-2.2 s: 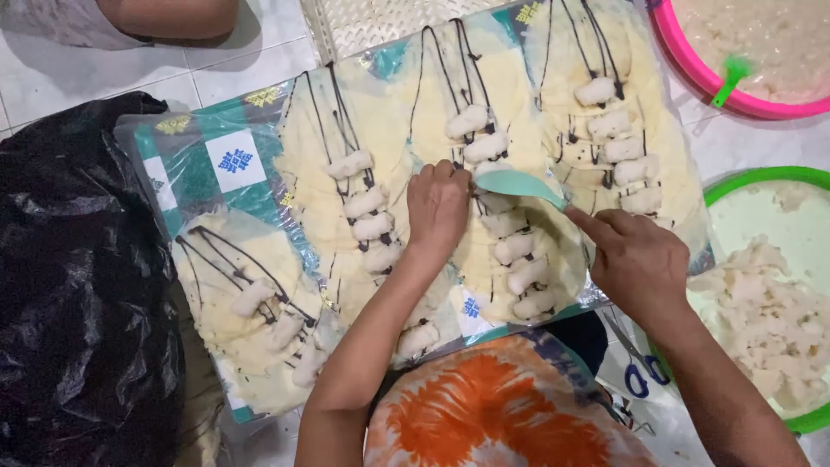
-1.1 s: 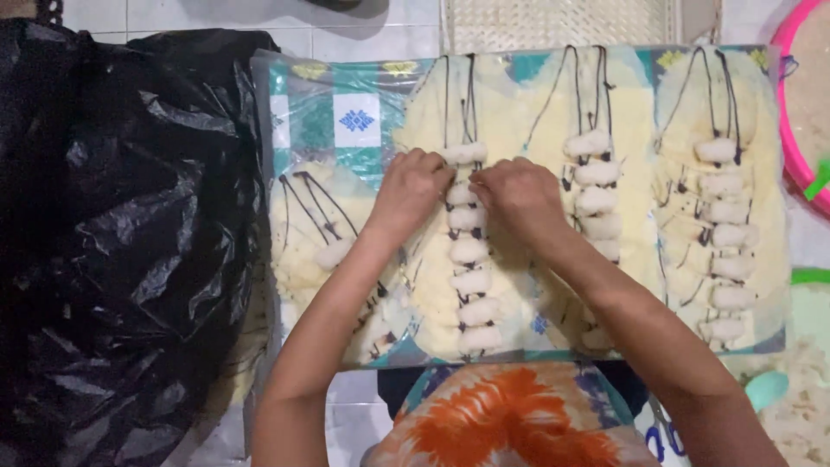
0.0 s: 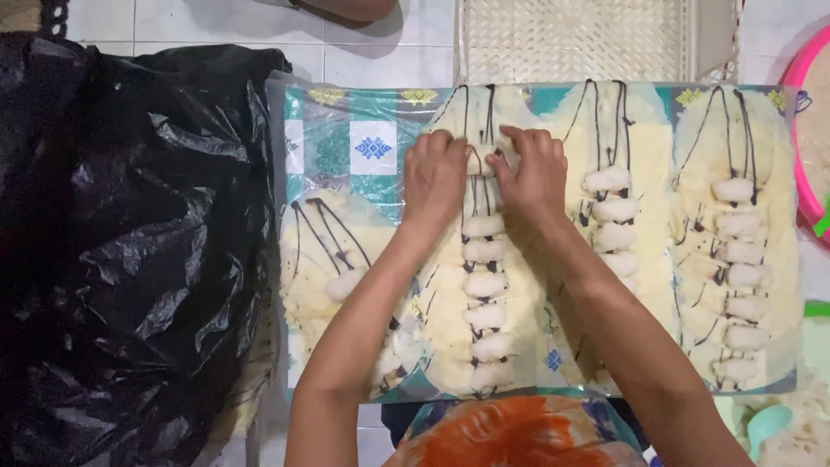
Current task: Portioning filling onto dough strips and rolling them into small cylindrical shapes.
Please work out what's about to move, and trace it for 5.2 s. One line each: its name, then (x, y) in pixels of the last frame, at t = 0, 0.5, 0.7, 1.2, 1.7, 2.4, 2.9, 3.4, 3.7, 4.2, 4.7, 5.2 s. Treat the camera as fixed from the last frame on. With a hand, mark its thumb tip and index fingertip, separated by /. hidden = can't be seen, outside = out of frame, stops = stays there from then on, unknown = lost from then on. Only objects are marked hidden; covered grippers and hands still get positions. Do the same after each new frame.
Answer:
chocolate-striped dough wrapper with filling: (481, 161) (488, 165) (489, 163) (490, 160) (502, 130) (495, 125) (491, 128) (489, 112) (493, 76) outside (540, 51) (540, 51)
chocolate-striped dough wrapper with filling: (482, 226) (482, 226) (482, 226) (482, 226) (482, 226) (482, 226) (482, 226) (482, 226) (482, 226) (482, 226) (486, 224) (480, 189)
left hand: (473, 152)/(466, 146) (474, 186)/(456, 135) (478, 181)/(460, 144) (467, 157)/(461, 156) (478, 186)/(502, 150) (491, 156)/(489, 155) (479, 162)/(476, 158) (477, 141)/(491, 86) (474, 81)/(470, 38) (520, 20)/outside (467, 228)/(457, 234) (467, 185)/(467, 166)
right hand: (487, 157)/(502, 131) (503, 189)/(516, 151) (502, 185)/(507, 156) (518, 170)/(534, 183) (485, 191)/(486, 177) (519, 113)/(519, 116) (519, 145)/(512, 120) (497, 124)/(499, 113) (503, 104)/(505, 77) (559, 79)/(552, 65) (513, 243)/(507, 229) (500, 174)/(507, 173)

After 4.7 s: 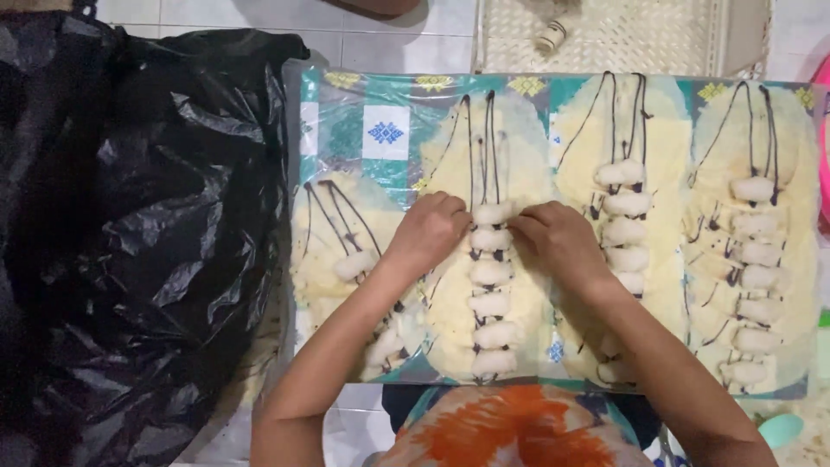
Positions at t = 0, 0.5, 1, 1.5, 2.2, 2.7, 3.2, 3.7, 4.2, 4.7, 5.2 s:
chocolate-striped dough wrapper with filling: (490, 214) (486, 180) (487, 178) (477, 179) (493, 160) (487, 148) (492, 141) (496, 106) (501, 76) (506, 40) (506, 40)
left hand: (471, 217)/(462, 223) (473, 174)/(473, 156) (488, 205)/(460, 159) (441, 178)/(435, 197) (488, 192)/(493, 179) (482, 182)/(482, 175) (481, 167)/(487, 134) (482, 101)/(487, 63) (527, 2)/(518, 6) (470, 260)/(466, 255) (468, 215)/(468, 205)
right hand: (517, 234)/(511, 221) (507, 167)/(514, 166) (509, 204)/(517, 168) (522, 183)/(539, 197) (507, 180)/(503, 170) (500, 117)/(499, 108) (501, 157)/(502, 141) (499, 121)/(518, 97) (569, 123)/(560, 116) (513, 263)/(517, 257) (500, 212)/(504, 204)

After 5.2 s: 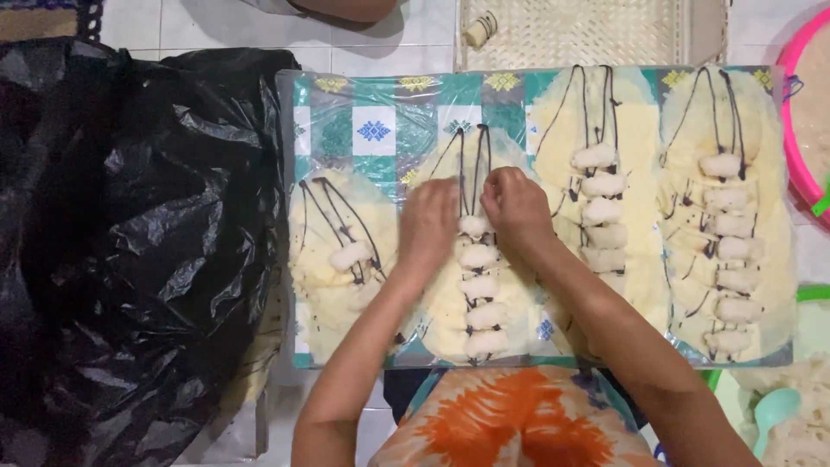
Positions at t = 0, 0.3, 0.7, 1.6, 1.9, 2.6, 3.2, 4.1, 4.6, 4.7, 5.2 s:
chocolate-striped dough wrapper with filling: (473, 226) (477, 224) (486, 196) (475, 196) (479, 188) (469, 171) (474, 184) (457, 116) (506, 98) stops
left hand: (455, 191)/(456, 184) (459, 240)/(455, 231) (483, 204)/(475, 173) (438, 193)/(440, 192) (471, 219)/(468, 207) (485, 210)/(493, 201) (469, 195)/(467, 176) (471, 221)/(466, 206) (468, 257)/(458, 260) (468, 259)/(461, 264) (463, 256)/(455, 257)
right hand: (487, 191)/(491, 183) (496, 238)/(503, 224) (487, 186)/(494, 166) (505, 199)/(519, 207) (482, 213)/(484, 205) (477, 142)/(475, 134) (483, 195)/(478, 183) (470, 136)/(462, 104) (508, 265)/(507, 256) (507, 266)/(504, 254) (504, 249)/(507, 249)

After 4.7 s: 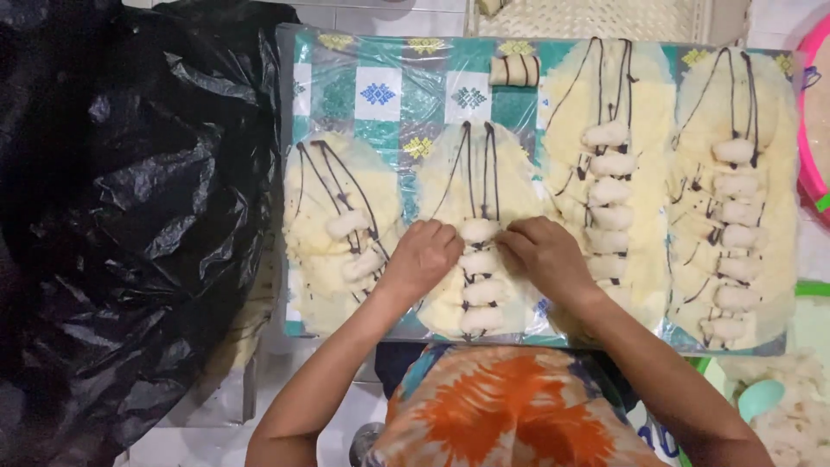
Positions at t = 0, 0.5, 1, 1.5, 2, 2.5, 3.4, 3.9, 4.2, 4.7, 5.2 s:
chocolate-striped dough wrapper with filling: (479, 230) (477, 230) (476, 204) (474, 202) (475, 203) (470, 188) (479, 175) (481, 154) (481, 135) (445, 102) (445, 104)
left hand: (464, 237)/(456, 242) (459, 234)/(451, 236) (477, 239)/(473, 196) (433, 201)/(421, 224) (435, 202)/(428, 217) (460, 223)/(462, 208) (472, 215)/(476, 199) (461, 183)/(478, 138) (465, 127)/(467, 97) (325, 277)/(325, 269) (334, 258)/(335, 261)
right hand: (503, 247)/(500, 235) (501, 230)/(502, 231) (486, 230)/(482, 199) (510, 210)/(533, 234) (513, 213)/(530, 221) (472, 224)/(475, 214) (494, 137)/(491, 133) (481, 165)/(480, 143) (483, 149)/(494, 121) (443, 120)/(447, 90) (366, 246)/(376, 243)

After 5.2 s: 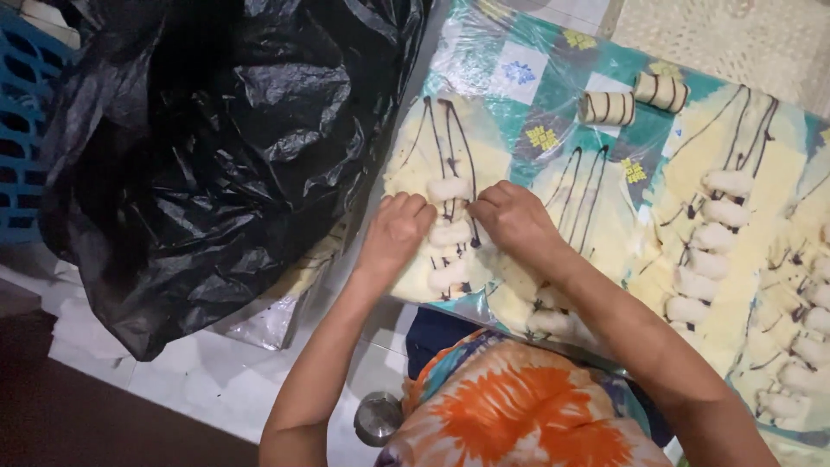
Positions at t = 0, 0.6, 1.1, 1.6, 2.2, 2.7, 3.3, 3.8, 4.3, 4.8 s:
chocolate-striped dough wrapper with filling: (449, 189) (463, 166) (451, 166) (456, 166) (455, 162) (459, 154) (445, 144) (451, 141) (449, 142) (448, 148)
left hand: (434, 212)/(433, 215) (463, 195)/(455, 157) (435, 189)/(426, 181) (453, 201)/(434, 164) (409, 177)/(394, 205) (470, 170)/(457, 166) (447, 180)/(459, 154) (458, 156)/(464, 146) (445, 155)/(448, 143) (460, 198)/(453, 162)
right hand: (470, 212)/(478, 213) (471, 166)/(463, 146) (476, 186)/(477, 155) (470, 188)/(480, 150) (499, 164)/(522, 184) (506, 161)/(522, 171) (455, 185)/(460, 176) (472, 172)/(484, 163) (463, 116)/(463, 112) (478, 137)/(473, 115)

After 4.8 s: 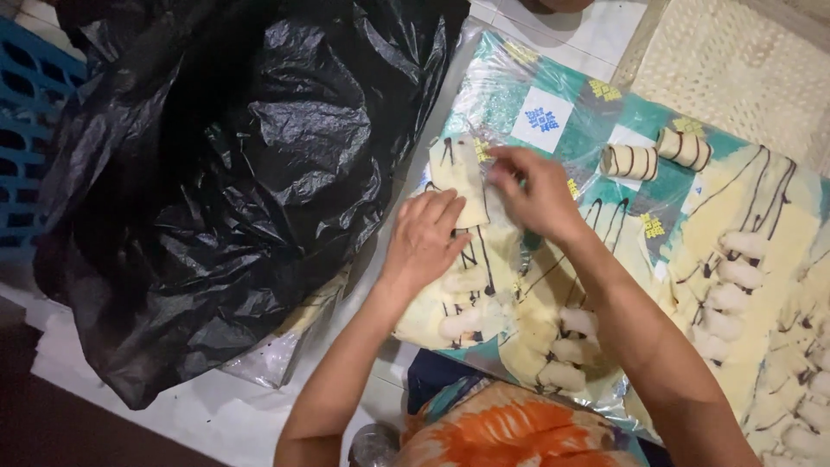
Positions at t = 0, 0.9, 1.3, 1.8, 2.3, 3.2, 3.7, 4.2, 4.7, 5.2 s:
chocolate-striped dough wrapper with filling: (460, 184) (457, 149) (480, 119) (567, 152) stops
chocolate-striped dough wrapper with filling: (463, 280) (463, 280) (463, 280) (463, 280) (457, 288) (455, 250) (463, 245) (462, 246) (458, 231) (455, 225)
left hand: (469, 235)/(465, 199) (448, 150)/(451, 115) (481, 133)/(475, 71) (440, 293)/(439, 288) (454, 296)/(440, 296) (442, 271)/(428, 228) (462, 249)/(456, 244) (468, 263)/(458, 247) (464, 256)/(469, 246) (452, 259)/(455, 255)
right hand: (493, 178)/(488, 154) (459, 156)/(468, 125) (507, 158)/(516, 126) (496, 291)/(488, 278) (475, 286)/(481, 275) (479, 261)/(480, 223) (501, 240)/(512, 249) (492, 239)/(505, 237) (492, 203)/(496, 196) (465, 180)/(463, 175)

